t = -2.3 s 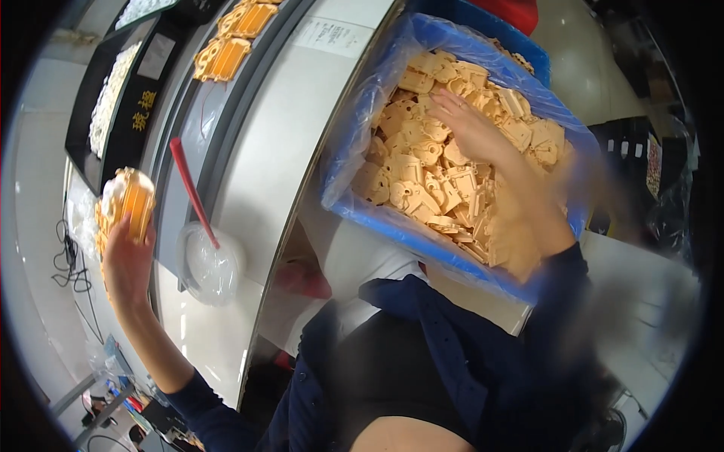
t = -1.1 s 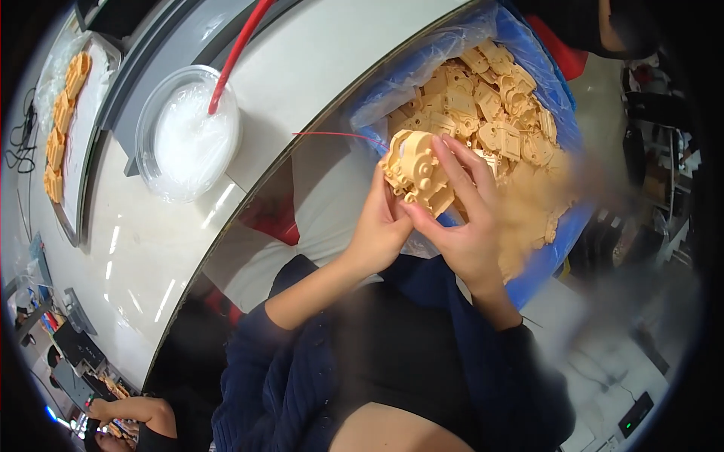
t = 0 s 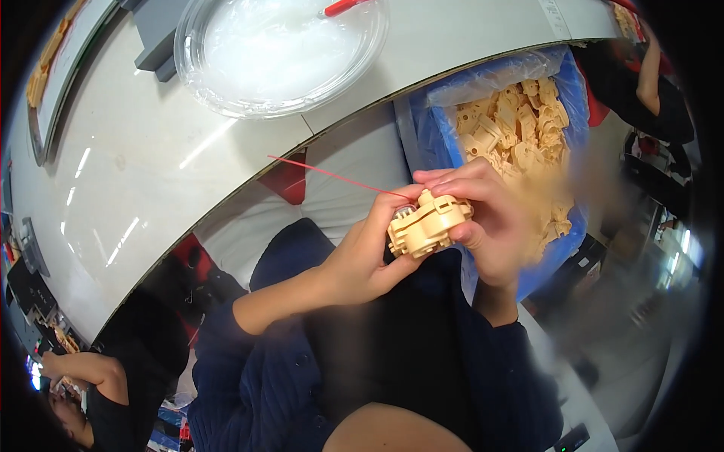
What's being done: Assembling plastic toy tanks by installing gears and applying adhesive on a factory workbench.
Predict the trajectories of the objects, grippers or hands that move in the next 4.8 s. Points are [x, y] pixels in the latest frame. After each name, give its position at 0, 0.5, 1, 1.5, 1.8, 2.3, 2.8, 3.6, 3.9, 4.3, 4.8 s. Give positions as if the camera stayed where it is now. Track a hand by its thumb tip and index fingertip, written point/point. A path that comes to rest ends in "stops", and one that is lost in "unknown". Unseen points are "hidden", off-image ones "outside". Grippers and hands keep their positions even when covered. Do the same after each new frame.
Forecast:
tan gearbox housing with white gears and red wire: [428, 219] [412, 216] [376, 221] [362, 224] [358, 220] [357, 240] [343, 232] [262, 243] [265, 264] [181, 299] hidden
tan plastic gearbox cover: [432, 229] [418, 226] [379, 231] [367, 233] [363, 229] [362, 247] [345, 236] [262, 240] [264, 259] [180, 291] hidden
left hand: [425, 254]/[419, 191] [395, 256]/[324, 183] [361, 238]/[354, 216] [383, 261]/[361, 201] [378, 253]/[355, 200] [353, 259]/[344, 213] [356, 254]/[334, 203] [277, 317]/[224, 203] [170, 337]/[188, 216] [129, 279]/[131, 208] [46, 235]/[45, 199]
right hand: [443, 234]/[439, 191] [440, 219]/[437, 185] [383, 237]/[387, 202] [390, 244]/[387, 196] [383, 239]/[384, 193] [345, 274]/[336, 215] [337, 265]/[342, 198] [311, 268]/[306, 211] [306, 229]/[296, 238] [178, 302]/[193, 258] unknown

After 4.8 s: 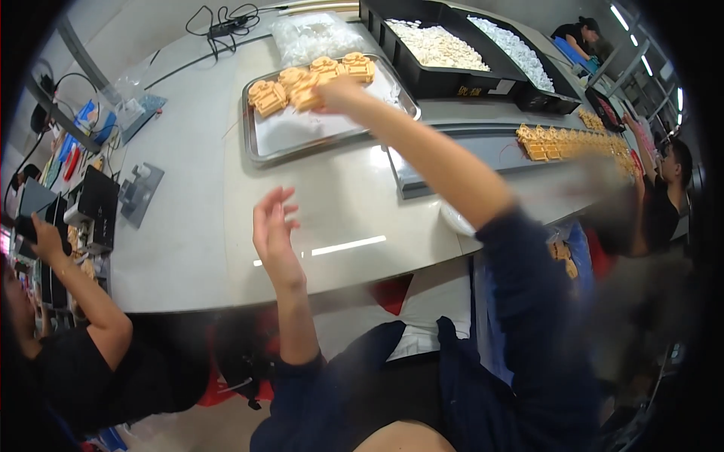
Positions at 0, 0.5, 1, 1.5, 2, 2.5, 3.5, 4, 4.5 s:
tan gearbox housing with white gears and red wire: [313, 94] [353, 85] [263, 126] [289, 123] stops
tan plastic gearbox cover: [313, 92] [354, 83] [264, 124] [289, 122] stops
open tan housing half: [529, 142] [529, 142] [529, 142] [529, 142] [529, 142] [490, 145] [413, 153] stops
open tan housing half: [544, 144] [544, 144] [544, 144] [544, 144] [544, 144] [510, 143] [447, 147] stops
open tan housing half: [555, 144] [555, 144] [555, 144] [555, 144] [555, 144] [528, 140] [476, 143] stops
open tan housing half: [566, 145] [566, 145] [566, 145] [566, 145] [563, 140] [542, 135] [499, 140] stops
left hand: [276, 205]/[281, 188] [268, 234]/[275, 224] [268, 232]/[279, 223] [322, 187]/[328, 184] [464, 133]/[463, 133] [470, 138]/[467, 128] [368, 159]/[369, 146] [325, 50]/[331, 50] [325, 47]/[323, 30]
right hand: [307, 99]/[315, 93] [358, 84]/[362, 91] [274, 128]/[281, 127] [663, 179]/[658, 170] [565, 142]/[563, 137] [533, 143]/[534, 135] [567, 143]/[562, 132] [443, 31]/[432, 25] [489, 71]/[473, 59]

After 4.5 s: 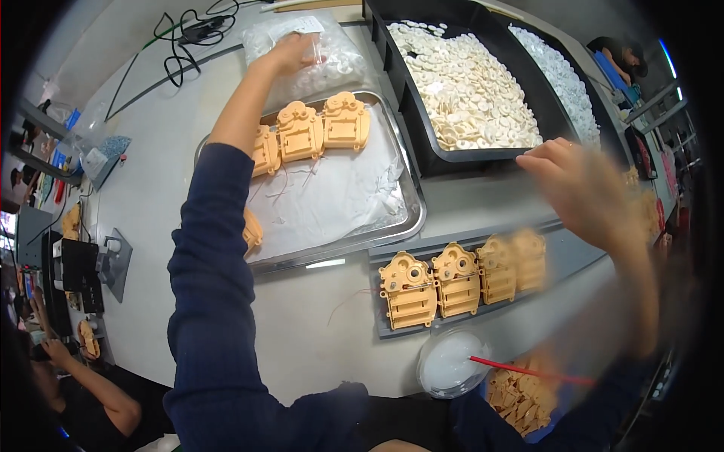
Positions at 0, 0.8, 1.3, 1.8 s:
small white plastic gears: hidden hidden [301, 57] [288, 29]
left hand: [319, 61]/[318, 36] [318, 68]/[322, 48] [305, 65]/[307, 52] [292, 35]/[292, 31]
right hand: [552, 184]/[535, 164] [572, 216]/[564, 205] [574, 225]/[566, 214] [582, 232]/[575, 218]

